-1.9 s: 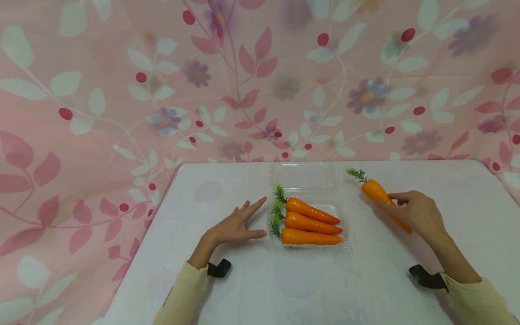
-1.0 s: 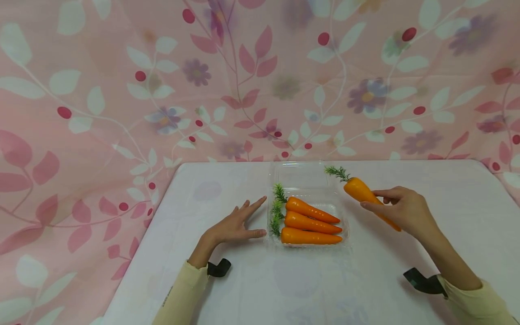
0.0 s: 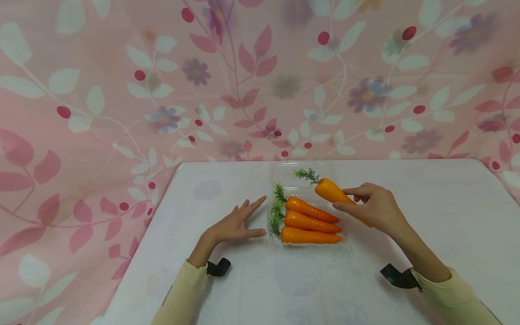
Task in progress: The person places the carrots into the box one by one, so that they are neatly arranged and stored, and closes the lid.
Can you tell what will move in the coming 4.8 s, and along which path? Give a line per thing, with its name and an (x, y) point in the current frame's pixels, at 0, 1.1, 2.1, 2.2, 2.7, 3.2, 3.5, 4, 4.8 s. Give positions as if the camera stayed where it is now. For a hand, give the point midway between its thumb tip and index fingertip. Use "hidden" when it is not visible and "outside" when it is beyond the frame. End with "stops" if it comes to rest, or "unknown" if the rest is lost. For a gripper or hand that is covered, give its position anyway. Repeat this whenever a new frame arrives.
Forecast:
light orange toy carrot with green leaves: (337, 197) (311, 208) (307, 220) (307, 220) (307, 224) stops
right hand: (337, 201) (312, 213) (307, 224) (306, 225) (306, 230) (306, 231) (307, 231) (313, 223) (333, 198)

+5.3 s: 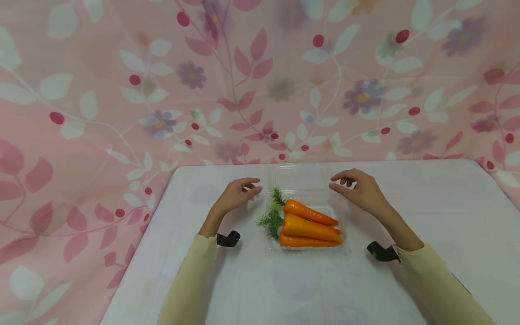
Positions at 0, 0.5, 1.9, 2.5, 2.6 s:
clear plastic box with hinged lid: (304, 208) (304, 208) (304, 206) (304, 197) hidden
left hand: (258, 185) (261, 173) (267, 171) (263, 162) unknown
right hand: (330, 185) (329, 170) (333, 171) (333, 161) unknown

